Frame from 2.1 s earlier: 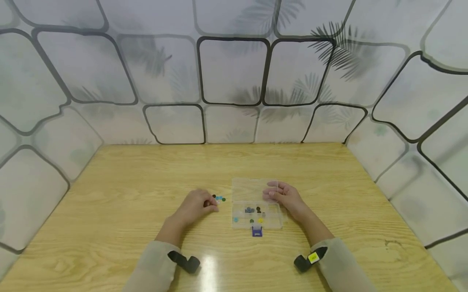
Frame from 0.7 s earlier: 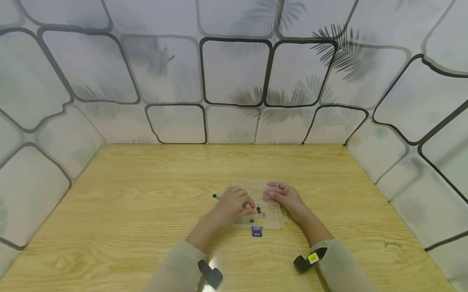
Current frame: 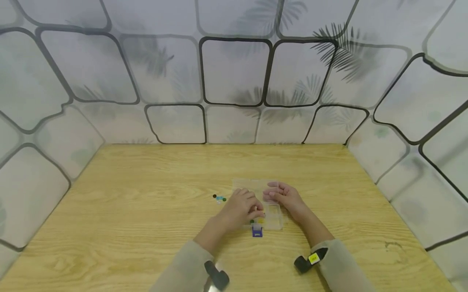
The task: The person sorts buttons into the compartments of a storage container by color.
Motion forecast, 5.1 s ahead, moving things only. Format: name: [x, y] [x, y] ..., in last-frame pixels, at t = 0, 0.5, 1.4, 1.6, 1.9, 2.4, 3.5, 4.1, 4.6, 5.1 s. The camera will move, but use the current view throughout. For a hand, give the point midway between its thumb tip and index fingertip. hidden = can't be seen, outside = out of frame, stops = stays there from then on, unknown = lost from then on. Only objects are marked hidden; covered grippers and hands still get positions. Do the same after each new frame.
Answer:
black button: [214, 195] [214, 195] [214, 195] [215, 196] [216, 198] [217, 203] [237, 207] [259, 205] [265, 204] [264, 212]
left hand: [263, 212] [242, 202] [216, 195] [216, 197] [216, 199] [217, 205] [237, 208] [258, 206] [264, 204] [258, 200]

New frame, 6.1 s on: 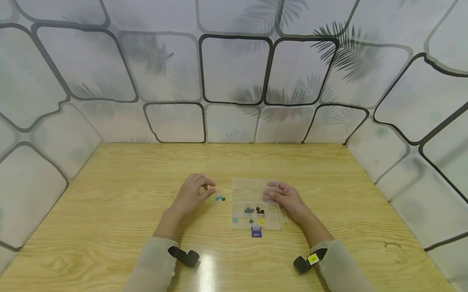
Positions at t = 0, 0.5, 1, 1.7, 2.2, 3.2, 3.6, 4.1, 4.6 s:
white button: [219, 200] [219, 201] [220, 201] [220, 202] [222, 205] [236, 203] [237, 202] [239, 207] [239, 207]
left hand: [216, 190] [220, 201] [219, 201] [219, 203] [222, 206] [235, 203] [236, 202] [228, 195] [214, 187]

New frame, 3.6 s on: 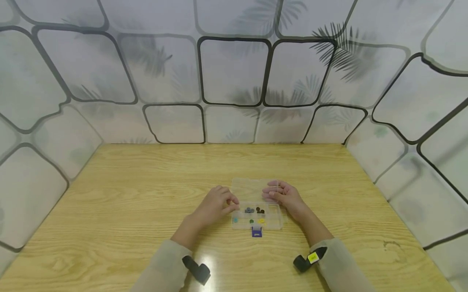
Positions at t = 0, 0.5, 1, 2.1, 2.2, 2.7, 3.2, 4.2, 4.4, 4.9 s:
light blue button: [218, 201] [218, 201] [218, 201] [219, 203] [221, 204] [228, 206] [237, 213] [242, 223] stops
left hand: [238, 206] [230, 199] [215, 191] [220, 204] [221, 205] [228, 207] [237, 213] [228, 199] [224, 194] [222, 195]

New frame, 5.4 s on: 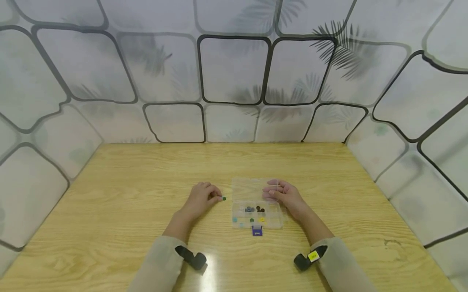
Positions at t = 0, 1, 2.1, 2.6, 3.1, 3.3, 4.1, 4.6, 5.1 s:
light blue button: [222, 197] [225, 200] [241, 214] [241, 218] stops
left hand: [222, 198] [226, 201] [241, 213] [235, 205] [226, 194] [226, 194] [226, 200] [225, 199] [223, 196]

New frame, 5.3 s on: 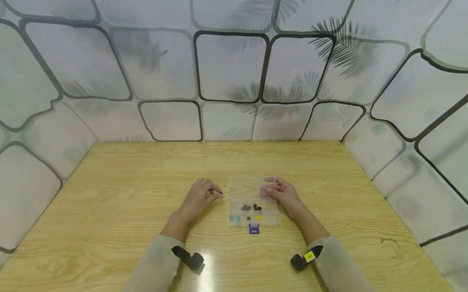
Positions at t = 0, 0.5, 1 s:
dark green button: [222, 193] [236, 199] [250, 210]
left hand: [221, 195] [236, 201] [249, 211]

